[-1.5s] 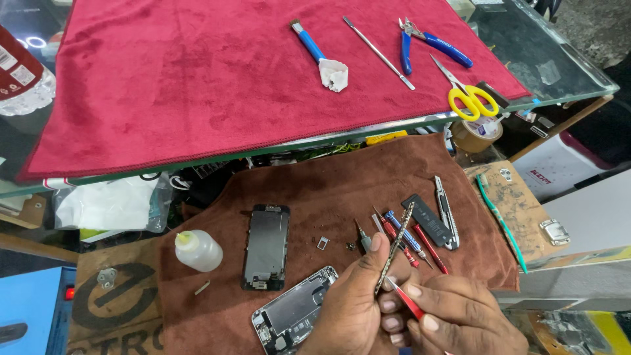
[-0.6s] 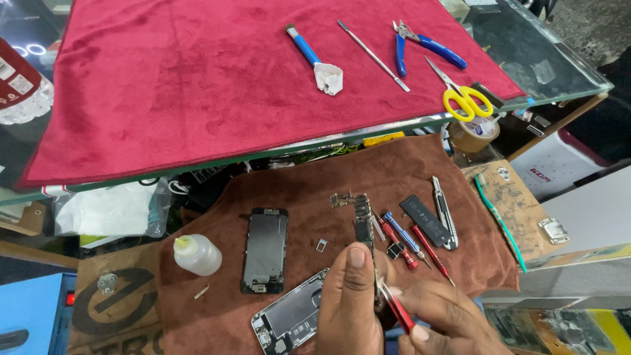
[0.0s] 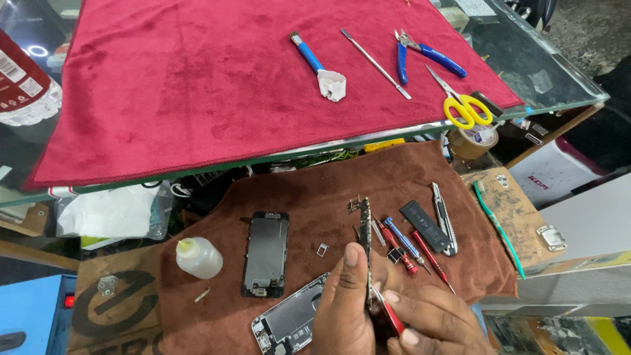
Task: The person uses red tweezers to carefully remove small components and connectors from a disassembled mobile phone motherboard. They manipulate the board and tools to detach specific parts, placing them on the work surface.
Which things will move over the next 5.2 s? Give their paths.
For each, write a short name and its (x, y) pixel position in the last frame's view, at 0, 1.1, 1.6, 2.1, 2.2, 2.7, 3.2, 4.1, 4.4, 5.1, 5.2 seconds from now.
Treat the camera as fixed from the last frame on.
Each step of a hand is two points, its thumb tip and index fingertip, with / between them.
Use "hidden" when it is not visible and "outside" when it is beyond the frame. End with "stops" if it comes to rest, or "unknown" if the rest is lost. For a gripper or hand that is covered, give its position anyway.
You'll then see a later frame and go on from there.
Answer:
phone motherboard: (367, 252) (386, 261) (401, 264) (394, 263) (393, 263) (396, 266) (396, 262) (370, 254) (376, 260) (386, 264) (384, 263)
red tweezers: (396, 322) (413, 326) (424, 326) (417, 321) (420, 322) (425, 325) (429, 325) (396, 331) (395, 337) (397, 335) (401, 332)
left hand: (345, 247)/(371, 288) (366, 246)/(379, 293) (388, 249)/(391, 289) (379, 247)/(381, 294) (378, 247)/(379, 294) (384, 250)/(381, 297) (380, 249)/(388, 291) (349, 258)/(375, 293) (354, 257)/(375, 299) (366, 254)/(378, 305) (364, 252)/(377, 299)
right hand: (393, 338)/(410, 323) (422, 342)/(422, 323) (427, 342)/(437, 319) (405, 330)/(424, 320) (405, 326)/(424, 315) (417, 330)/(433, 322) (416, 328)/(435, 320) (398, 329)/(405, 311) (397, 330)/(406, 310) (395, 334)/(403, 309) (398, 341)/(407, 313)

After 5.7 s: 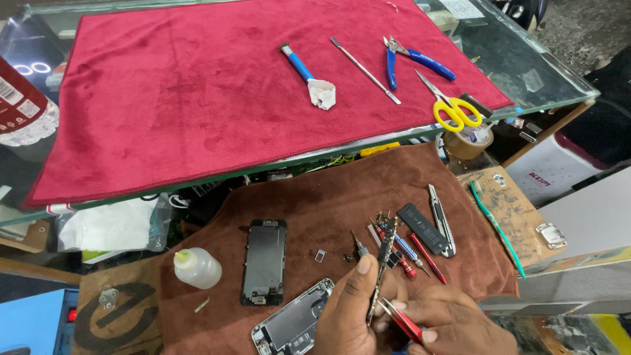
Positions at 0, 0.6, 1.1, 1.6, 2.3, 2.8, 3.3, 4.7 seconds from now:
phone motherboard: (382, 268) (373, 258) (381, 269) stops
red tweezers: (414, 331) (406, 334) (395, 341) (403, 338) (399, 340) (404, 336) (408, 330) (394, 339)
left hand: (362, 255)/(379, 304) (355, 264)/(375, 301) (357, 269)/(376, 313) (358, 265)/(370, 312) (362, 266)/(378, 308) (360, 257)/(370, 297) (358, 257)/(372, 298) (357, 264)/(379, 297)
right hand: (411, 344)/(427, 328) (407, 341)/(415, 324) (398, 341)/(403, 318) outside/(414, 328) (404, 340)/(412, 322) outside/(413, 340) outside/(423, 335) (397, 339)/(399, 311)

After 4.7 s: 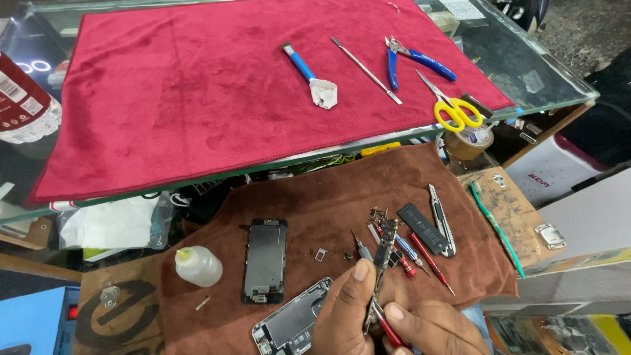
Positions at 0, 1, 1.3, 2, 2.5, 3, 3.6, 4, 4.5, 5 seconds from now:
phone motherboard: (381, 270) (372, 244) (364, 236) (362, 245) (366, 240) (372, 257) (373, 252) (373, 251) (375, 252) (359, 247)
red tweezers: (394, 338) (441, 316) (474, 312) (439, 300) (462, 300) (464, 299) (453, 294) (448, 289) (454, 288) (476, 301)
small black shield plate: hidden hidden (380, 277) (383, 268) (392, 261) hidden hidden hidden (392, 271) (375, 281)
left hand: (357, 263)/(379, 296) (360, 242)/(383, 273) (369, 248)/(379, 232) (378, 251)/(371, 257) (378, 249)/(381, 245) (395, 263)/(394, 252) (391, 260)/(388, 258) (390, 258)/(385, 260) (390, 257)/(384, 254) (349, 253)/(384, 241)
right hand: (397, 338)/(400, 310) (409, 306)/(417, 285) (445, 279)/(423, 262) (378, 286)/(391, 261) (403, 275)/(410, 263) (408, 273)/(413, 265) (394, 274)/(403, 270) (389, 270)/(398, 270) (393, 270)/(399, 274) (451, 285)/(445, 256)

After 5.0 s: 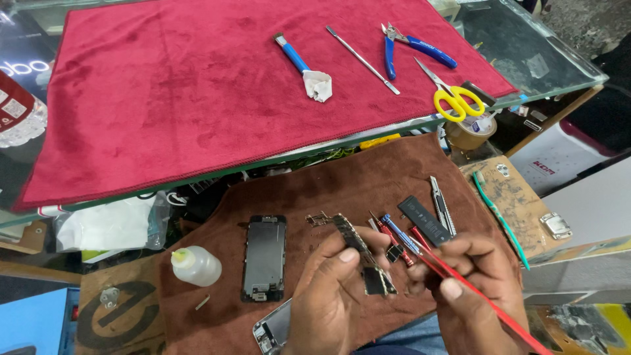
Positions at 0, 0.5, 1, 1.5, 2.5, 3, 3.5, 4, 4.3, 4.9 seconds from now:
phone motherboard: (357, 247) (391, 241) (393, 243) (407, 237) (370, 248) stops
red tweezers: (478, 299) (464, 305) (479, 306) (475, 296) (440, 296) (455, 293) (436, 298) (442, 300) (432, 299) (428, 300)
small black shield plate: (374, 281) (370, 267) (368, 254) (404, 268) (393, 280) (391, 277) (391, 274) stops
left hand: (347, 253)/(382, 240) (386, 253)/(373, 220) (383, 262)/(389, 234) (402, 294)/(402, 232) (379, 260)/(380, 238) (381, 259)/(382, 244) (380, 257)/(378, 241) stops
right hand: (452, 283)/(445, 253) (454, 306)/(457, 287) (452, 295)/(455, 277) (412, 288)/(436, 262) (404, 297)/(420, 291) (406, 285)/(420, 271) (393, 295)/(415, 281) (393, 299)/(414, 279) (385, 292)/(406, 274) (385, 288)/(405, 274)

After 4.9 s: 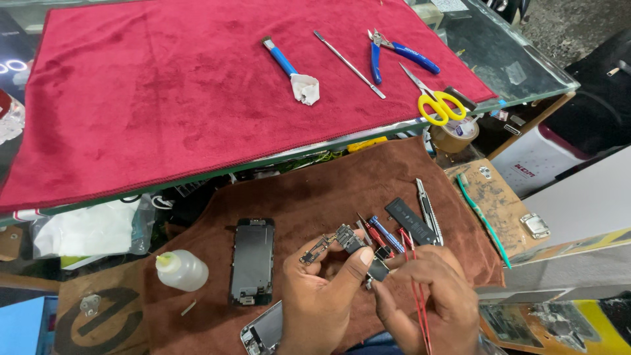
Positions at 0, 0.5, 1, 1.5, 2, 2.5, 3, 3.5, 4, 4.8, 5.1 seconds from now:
left hand: (367, 253)/(366, 238) (365, 252)/(363, 237) (367, 253)/(366, 240) (369, 255)/(369, 252) (368, 253)/(367, 242) (366, 252)/(364, 243) (369, 254)/(367, 253) (370, 256)/(368, 255) (366, 254)/(364, 250) (367, 255)/(363, 253) (368, 258)/(369, 255)

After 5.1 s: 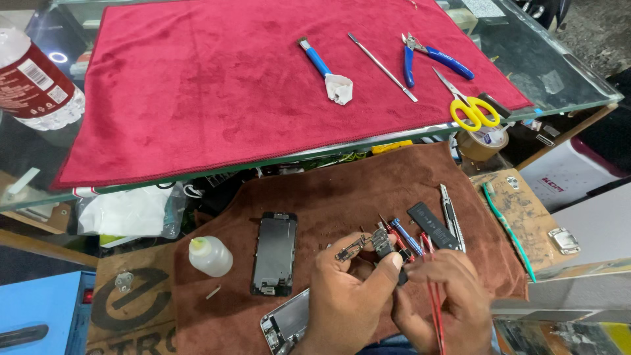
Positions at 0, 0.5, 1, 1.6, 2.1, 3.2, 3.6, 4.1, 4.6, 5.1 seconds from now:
phone motherboard: (385, 250) (387, 248) (384, 247) (378, 241) (386, 243) (367, 240) (386, 246) (381, 251) (326, 214) (246, 196)
red tweezers: (435, 296) (435, 296) (433, 295) (438, 293) (447, 299) (498, 296) (486, 292) (497, 299) (471, 253) (406, 261)
small black shield plate: (401, 277) (402, 276) (399, 275) (401, 267) (404, 272) (431, 253) (423, 255) (418, 259) (411, 229) hidden
left hand: (395, 258)/(395, 254) (394, 256)/(394, 251) (393, 254)/(394, 247) (388, 249)/(389, 235) (395, 254)/(402, 246) (360, 233)/(375, 223) (397, 253)/(396, 235) (403, 264)/(391, 241) (332, 216)/(336, 203) (232, 204)/(246, 179)
right hand: (398, 293)/(414, 274) (399, 293)/(416, 272) (398, 292)/(414, 271) (399, 283)/(420, 268) (399, 289)/(428, 283) (443, 268)/(473, 259) (436, 270)/(465, 269) (446, 279)/(471, 274) (421, 237)/(435, 225) (387, 253)/(385, 245)

